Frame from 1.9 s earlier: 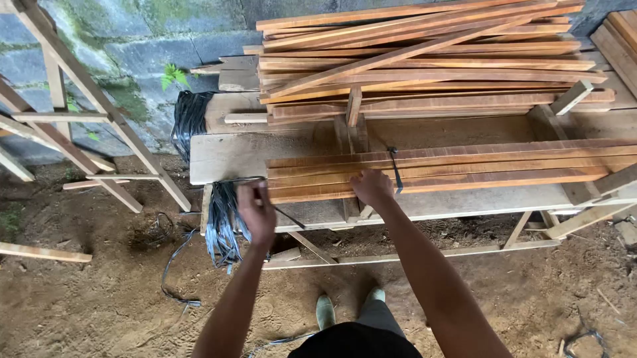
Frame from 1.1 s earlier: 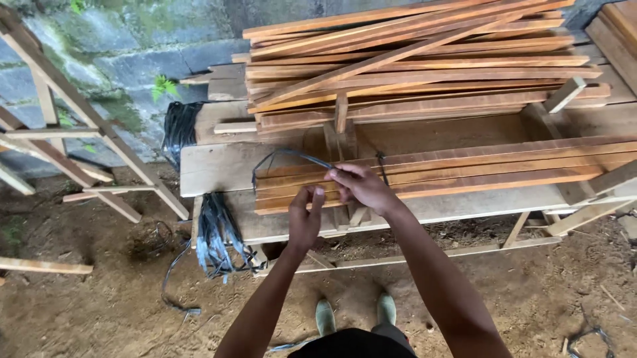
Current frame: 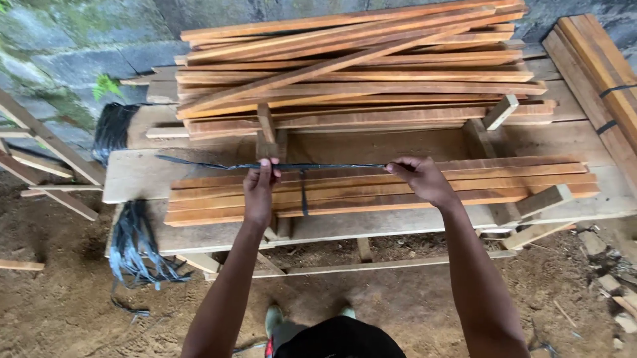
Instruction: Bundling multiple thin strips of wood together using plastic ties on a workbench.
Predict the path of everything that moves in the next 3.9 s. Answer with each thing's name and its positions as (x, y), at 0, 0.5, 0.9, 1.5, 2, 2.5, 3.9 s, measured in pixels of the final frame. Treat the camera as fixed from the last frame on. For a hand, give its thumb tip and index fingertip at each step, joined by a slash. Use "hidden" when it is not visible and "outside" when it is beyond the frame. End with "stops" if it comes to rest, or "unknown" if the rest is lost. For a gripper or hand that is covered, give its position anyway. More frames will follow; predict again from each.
black plastic tie strip: (323, 166) (355, 156) (366, 134) (375, 122) (415, 117) (447, 112) (459, 143)
left hand: (264, 164)/(277, 165) (286, 152)/(297, 154) (306, 130)/(315, 131) (363, 119)/(370, 120) (388, 111)/(391, 114) (401, 113)/(406, 115) (429, 147)/(424, 149)
right hand: (390, 168)/(387, 167) (424, 157)/(419, 158) (433, 136)/(428, 134) (378, 125)/(373, 127) (426, 118)/(423, 121) (463, 114)/(457, 120) (464, 141)/(460, 139)

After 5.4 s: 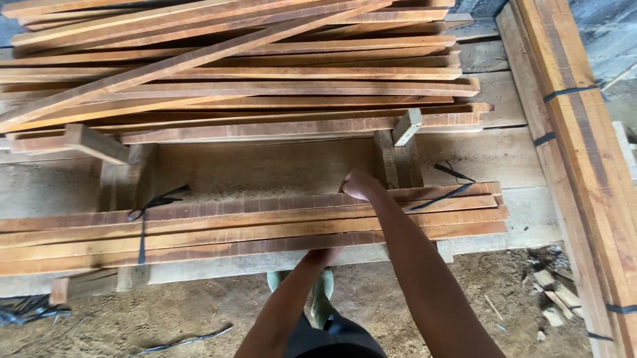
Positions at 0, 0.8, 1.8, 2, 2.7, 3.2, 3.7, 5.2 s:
black plastic tie strip: (418, 206) (404, 198) (357, 255) (358, 259) (399, 239) (387, 181) (385, 192) (372, 190)
left hand: (351, 235)/(348, 225) (335, 265)/(348, 251) (344, 309)/(349, 306) (342, 307)/(343, 302) (379, 268)/(379, 260) (366, 200)/(365, 205) (377, 188)/(374, 195) (361, 174)/(356, 173)
right hand: (346, 189)/(345, 191) (349, 190)/(359, 196) (375, 266)/(377, 242) (377, 266)/(382, 250) (391, 217)/(382, 214) (409, 172)/(396, 168) (401, 178)/(391, 180) (387, 129)/(375, 135)

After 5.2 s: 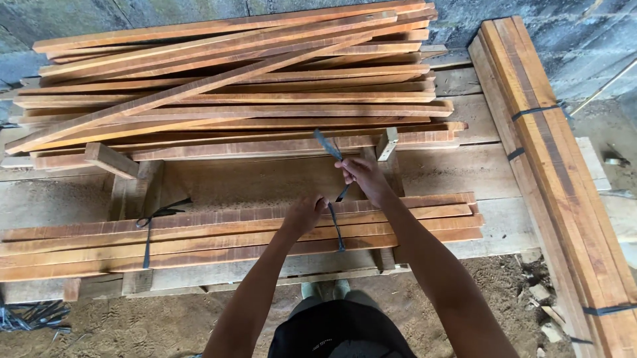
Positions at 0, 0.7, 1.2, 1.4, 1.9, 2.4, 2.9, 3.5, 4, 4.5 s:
left hand: (326, 202)/(322, 201) (327, 181)/(324, 183) (334, 184)/(331, 187) (331, 184)/(328, 177) (332, 223)/(321, 222) (331, 214)/(334, 222) (320, 200)/(328, 210) (325, 193)/(335, 189) (330, 213)/(336, 204) (325, 202)/(325, 199)
right hand: (346, 161)/(336, 166) (338, 188)/(336, 186) (326, 200)/(328, 205) (327, 197)/(329, 203) (325, 194)/(328, 200) (344, 214)/(343, 211) (333, 199)/(325, 197) (337, 197)/(332, 194) (341, 208)/(335, 203) (339, 201)/(334, 196)

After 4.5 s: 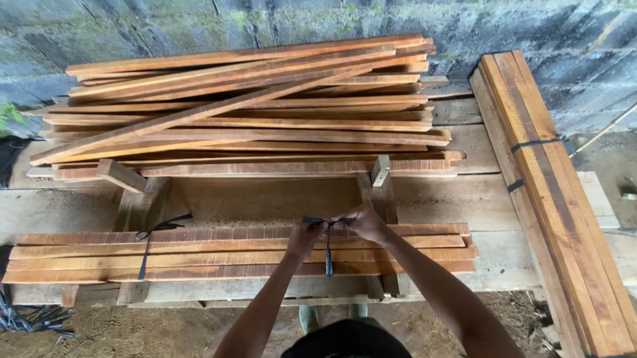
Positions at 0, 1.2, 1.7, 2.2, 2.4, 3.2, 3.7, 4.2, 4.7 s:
black plastic tie strip: (328, 239) (351, 236) (350, 224) (353, 220) (353, 220) (350, 223) stops
left hand: (325, 224)/(325, 222) (348, 239)/(345, 238) (342, 199)/(340, 200) (347, 201)/(347, 202) (349, 202)/(348, 203) (346, 200)/(346, 196) (349, 196)/(343, 190) (350, 204)/(352, 208) (338, 199)/(346, 205)
right hand: (336, 225)/(332, 219) (355, 212)/(357, 212) (353, 192)/(353, 196) (356, 180)/(353, 184) (356, 178)/(351, 182) (351, 203)/(352, 209) (349, 208)/(346, 210) (351, 207)/(349, 210) (351, 205)/(351, 208)

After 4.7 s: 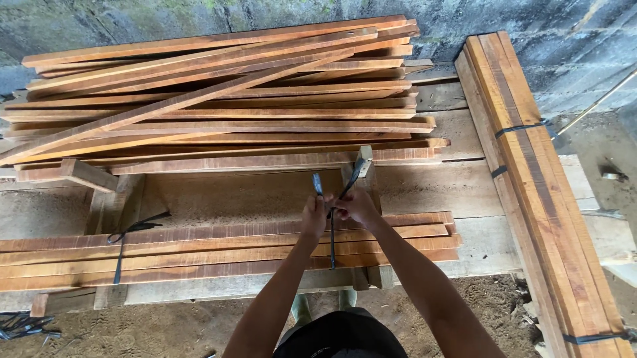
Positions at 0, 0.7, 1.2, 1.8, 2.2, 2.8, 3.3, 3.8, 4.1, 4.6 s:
black plastic tie strip: (331, 224) (336, 225) (335, 228) (335, 227) (341, 230) (341, 236) (327, 221) (340, 230) stops
left hand: (321, 196)/(329, 201) (331, 227)/(335, 231) (323, 215)/(329, 219) (329, 217)/(332, 230) (341, 240)/(339, 237) (342, 239)/(340, 236) (325, 225)/(330, 233) (340, 240)/(338, 241) (338, 239)/(338, 244) (335, 237)/(340, 243)
right hand: (334, 202)/(334, 204) (343, 182)/(342, 196) (338, 190)/(341, 196) (330, 185)/(337, 198) (331, 183)/(337, 196) (318, 190)/(326, 202) (326, 182)/(325, 193) (338, 183)/(341, 197) (316, 189)/(327, 202) (322, 189)/(331, 203)

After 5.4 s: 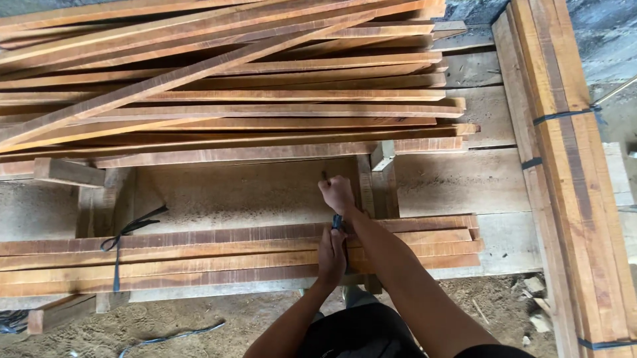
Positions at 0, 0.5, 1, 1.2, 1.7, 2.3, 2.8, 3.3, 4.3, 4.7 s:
black plastic tie strip: (337, 223) (337, 226) (344, 229) (341, 230) (338, 232) (340, 229) (340, 233) (348, 227) (352, 247) (356, 260)
left hand: (335, 230)/(341, 235) (333, 234)/(341, 236) (341, 237)/(346, 240) (338, 238)/(345, 240) (336, 240)/(341, 244) (337, 238)/(339, 244) (338, 241)/(341, 249) (345, 239)/(344, 228) (340, 207)/(341, 217) (342, 257)/(338, 249)
right hand: (322, 180)/(333, 192) (323, 179)/(333, 189) (327, 180)/(334, 190) (319, 186)/(331, 199) (318, 187)/(329, 198) (321, 181)/(333, 195) (316, 187)/(328, 197) (354, 178)/(356, 195) (367, 261)/(352, 250) (368, 262)/(357, 256)

